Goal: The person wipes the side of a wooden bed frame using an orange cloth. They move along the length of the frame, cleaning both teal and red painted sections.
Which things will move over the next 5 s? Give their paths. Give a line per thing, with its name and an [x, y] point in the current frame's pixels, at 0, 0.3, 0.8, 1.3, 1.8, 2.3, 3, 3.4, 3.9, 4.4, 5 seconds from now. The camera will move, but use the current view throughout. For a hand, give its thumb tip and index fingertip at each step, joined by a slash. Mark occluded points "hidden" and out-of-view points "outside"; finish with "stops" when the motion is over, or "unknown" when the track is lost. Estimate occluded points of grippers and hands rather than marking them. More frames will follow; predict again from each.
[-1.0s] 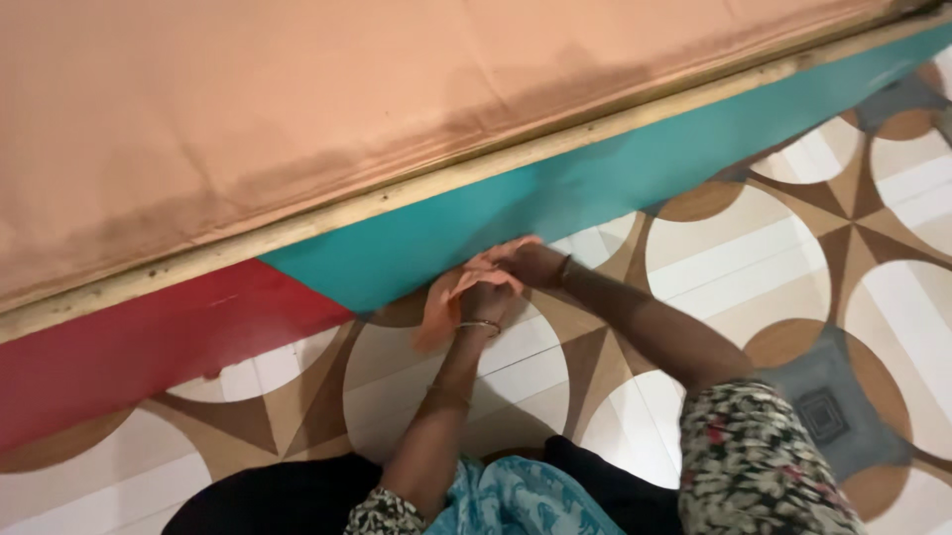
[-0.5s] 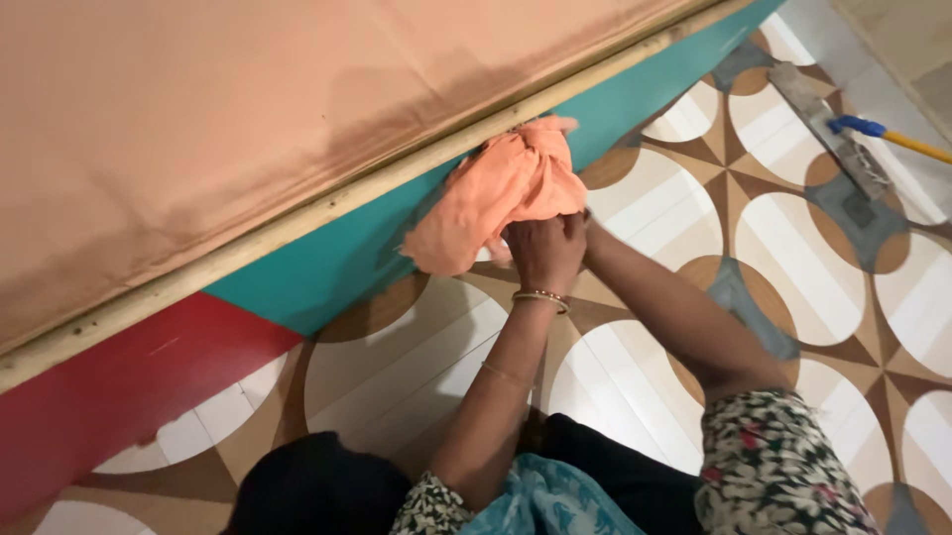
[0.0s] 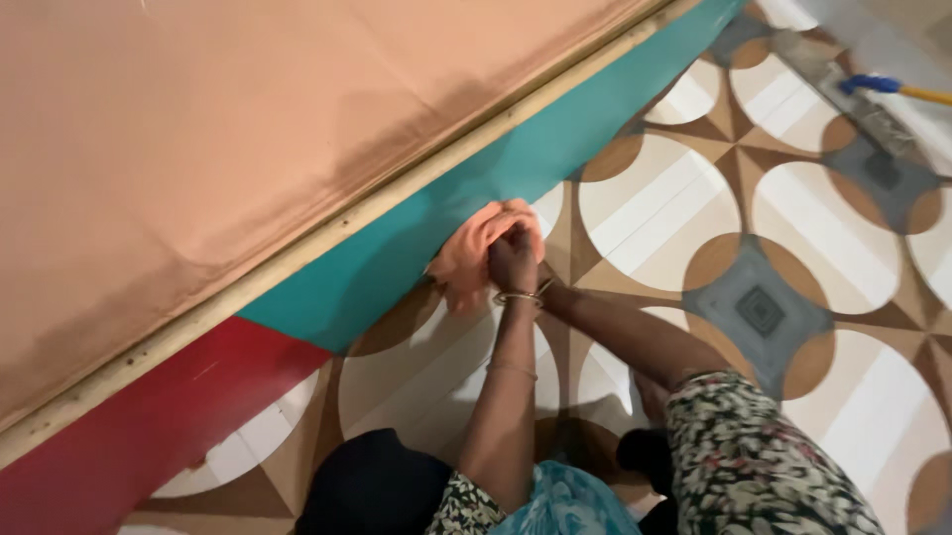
orange cloth: [479, 245] [533, 173] [514, 171] [497, 153] [512, 208] [482, 252] [567, 95] [638, 72] [547, 202] [590, 166] [644, 61]
left hand: [543, 225]/[534, 216] [512, 191]/[507, 195] [545, 202]/[544, 187] [537, 153]/[504, 118] [548, 199]/[524, 182] [487, 236]/[455, 237] [620, 97]/[591, 65] [661, 93]/[652, 64] [517, 236]/[511, 210] [561, 186]/[562, 154] [632, 84]/[628, 42]
right hand: [480, 259]/[473, 232] [519, 194]/[512, 159] [519, 165]/[505, 130] [552, 137]/[540, 117] [546, 188]/[544, 183] [495, 263]/[467, 245] [591, 111]/[588, 84] [608, 113]/[610, 86] [570, 211]/[553, 184] [605, 152]/[585, 141] [593, 103]/[603, 68]

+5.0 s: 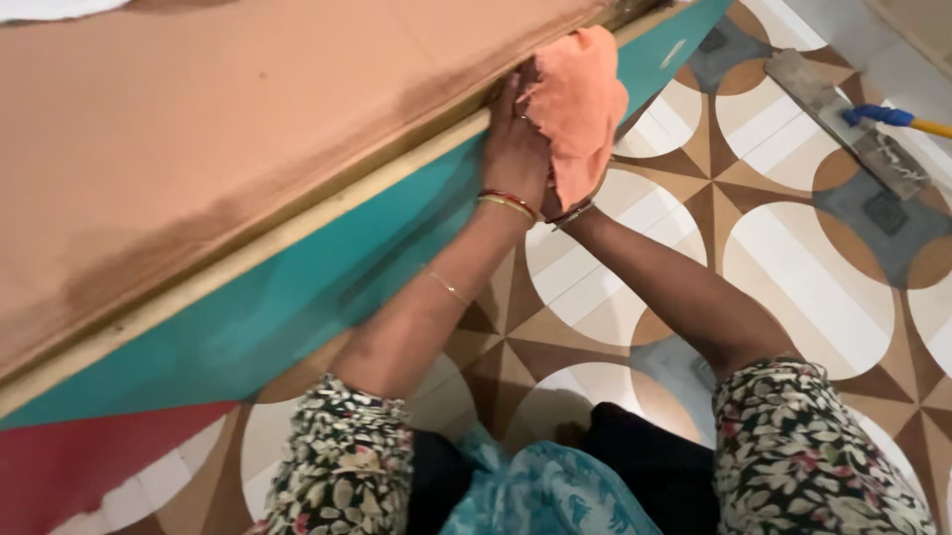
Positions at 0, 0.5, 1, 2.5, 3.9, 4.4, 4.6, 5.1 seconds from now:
orange cloth: [576, 111] [584, 113] [591, 102] [571, 194] [475, 171] [477, 180] [466, 236] [389, 219]
left hand: [546, 145]/[543, 99] [552, 142]/[556, 88] [551, 133]/[554, 87] [525, 235]/[525, 209] [476, 196]/[457, 168] [486, 159]/[475, 138] [489, 215]/[481, 195] [450, 194]/[414, 184]
right hand: [522, 154]/[533, 117] [530, 161]/[541, 118] [642, 62]/[584, 62] [574, 209]/[565, 174] [510, 165]/[493, 147] [468, 159]/[456, 131] [455, 205]/[436, 187] [422, 205]/[403, 177]

